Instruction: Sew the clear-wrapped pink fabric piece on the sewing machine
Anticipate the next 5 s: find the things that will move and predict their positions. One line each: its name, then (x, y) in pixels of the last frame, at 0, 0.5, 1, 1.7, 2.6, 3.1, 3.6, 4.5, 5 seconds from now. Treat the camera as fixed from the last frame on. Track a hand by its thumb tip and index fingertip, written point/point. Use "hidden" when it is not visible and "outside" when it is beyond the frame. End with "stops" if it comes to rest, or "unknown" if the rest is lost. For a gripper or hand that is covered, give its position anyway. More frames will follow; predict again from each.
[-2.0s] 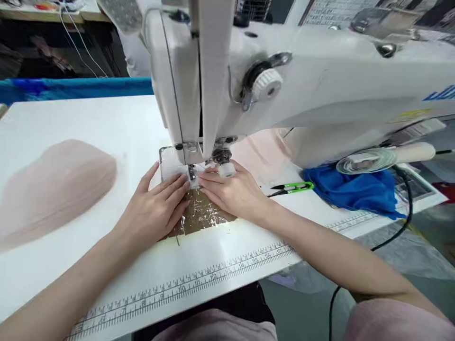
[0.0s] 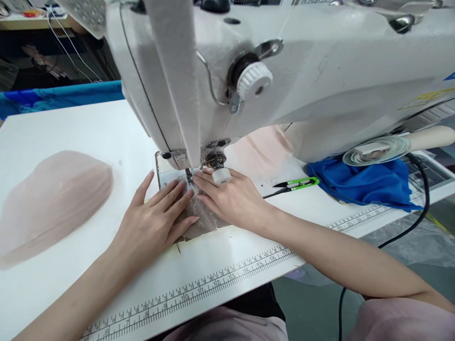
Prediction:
sheer pale pink fabric piece: (198, 207) (197, 208) (193, 208) (194, 202) (192, 199) (192, 194) (190, 187) (187, 180) (185, 179)
left hand: (195, 217)/(195, 190) (194, 217)/(196, 191) (201, 235)/(195, 191) (186, 220)/(198, 200) (181, 214)/(195, 194) (183, 216)/(197, 202) (187, 212)/(196, 193) (190, 215)/(192, 192) (189, 209)/(190, 184)
right hand: (199, 193)/(199, 185) (200, 192)/(199, 186) (200, 195)/(194, 183) (208, 206)/(205, 213) (206, 203)/(203, 210) (201, 205)/(197, 205) (201, 199)/(196, 200) (208, 192)/(195, 192) (208, 188)/(194, 186)

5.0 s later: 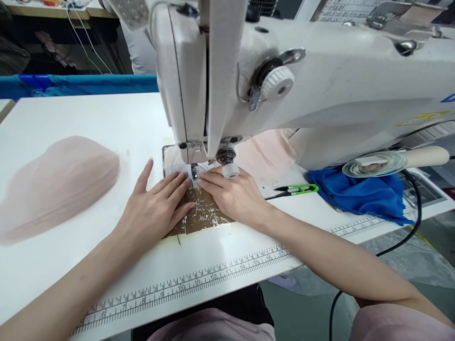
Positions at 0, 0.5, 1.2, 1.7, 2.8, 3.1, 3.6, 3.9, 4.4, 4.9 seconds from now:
sheer pale pink fabric piece: (191, 173) (192, 175) (159, 211) (181, 220) (187, 222) (187, 225) (185, 230) stops
left hand: (193, 202)/(196, 178) (192, 197)/(192, 172) (197, 248)/(221, 240) (181, 206)/(176, 212) (193, 211)/(186, 207) (190, 210)/(194, 206) (185, 208)/(189, 208) stops
right hand: (212, 184)/(199, 181) (217, 180)/(202, 177) (220, 175)/(209, 176) (192, 210)/(198, 204) (196, 216)/(198, 206) (197, 213)/(198, 205) (196, 209)/(193, 203) (195, 210)/(194, 208) (195, 211)/(195, 209) (195, 214)/(195, 211)

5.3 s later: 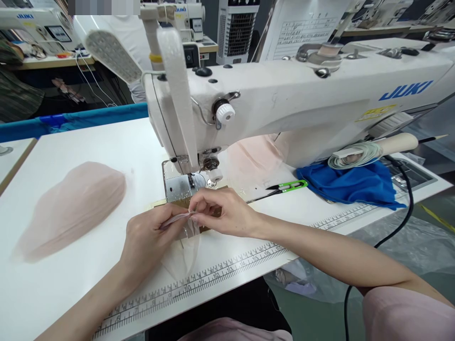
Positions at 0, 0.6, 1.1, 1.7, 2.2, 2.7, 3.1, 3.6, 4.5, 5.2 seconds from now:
sheer pale pink fabric piece: (185, 234) (186, 233) (187, 222) (195, 216) (197, 208) (198, 208) (198, 209) (197, 207) (190, 199) (196, 203)
left hand: (185, 213)/(186, 217) (185, 219)/(190, 219) (186, 213)/(183, 196) (195, 221)/(200, 204) (194, 213)/(196, 195) (196, 214)/(197, 194) (196, 213)/(197, 193) (196, 210)/(196, 190) (195, 204)/(197, 200) (192, 222)/(202, 211)
right hand: (192, 218)/(191, 215) (197, 220)/(194, 221) (199, 204)/(198, 208) (207, 198)/(194, 196) (210, 196)/(199, 190) (212, 196)/(203, 192) (213, 195)/(203, 191) (212, 195)/(203, 190) (203, 189)/(199, 190) (212, 199)/(211, 209)

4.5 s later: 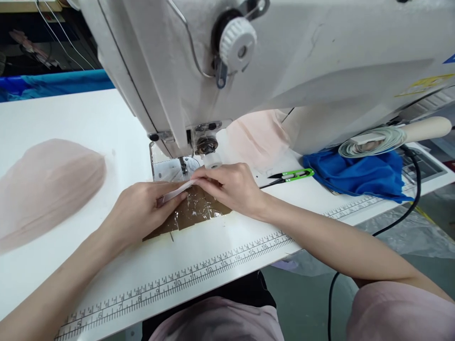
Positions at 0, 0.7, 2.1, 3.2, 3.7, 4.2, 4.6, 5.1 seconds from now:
sheer pale pink fabric piece: (181, 189) (187, 193) (185, 183) (180, 175) (179, 181) (173, 198) (182, 188) (190, 185)
left hand: (186, 195)/(189, 189) (182, 214)/(195, 202) (175, 200)/(190, 185) (176, 191)/(189, 179) (182, 199)/(180, 175) (167, 191)/(179, 174) (159, 189)/(182, 178) (173, 199)/(190, 181)
right hand: (196, 176)/(191, 178) (206, 189)/(205, 199) (199, 185)/(191, 185) (195, 182)/(192, 180) (196, 182)/(191, 179) (186, 199)/(180, 194) (186, 198)/(191, 192) (193, 180)/(191, 165)

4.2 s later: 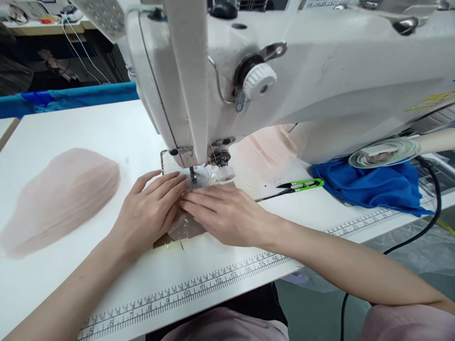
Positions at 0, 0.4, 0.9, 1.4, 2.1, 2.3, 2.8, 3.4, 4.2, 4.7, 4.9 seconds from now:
sheer pale pink fabric piece: (185, 207) (193, 197) (200, 193) (201, 193) (199, 190) (197, 189) (197, 186) (195, 182) (194, 178) (191, 176) (189, 176)
left hand: (179, 199)/(190, 183) (171, 197)/(193, 186) (184, 207)/(200, 190) (185, 207)/(202, 190) (184, 205)/(203, 187) (183, 206)/(200, 186) (184, 208)/(198, 190) (182, 202)/(194, 183) (183, 199)/(194, 181) (183, 198)/(193, 176) (183, 197)/(192, 176)
right hand: (197, 207)/(191, 202) (197, 206)/(201, 200) (203, 189)/(201, 174) (203, 189)/(202, 175) (208, 196)/(200, 190) (207, 192)/(204, 199) (208, 191)/(206, 201) (206, 188)/(205, 194) (201, 197)/(199, 192) (202, 192)/(199, 183) (207, 189)/(199, 182)

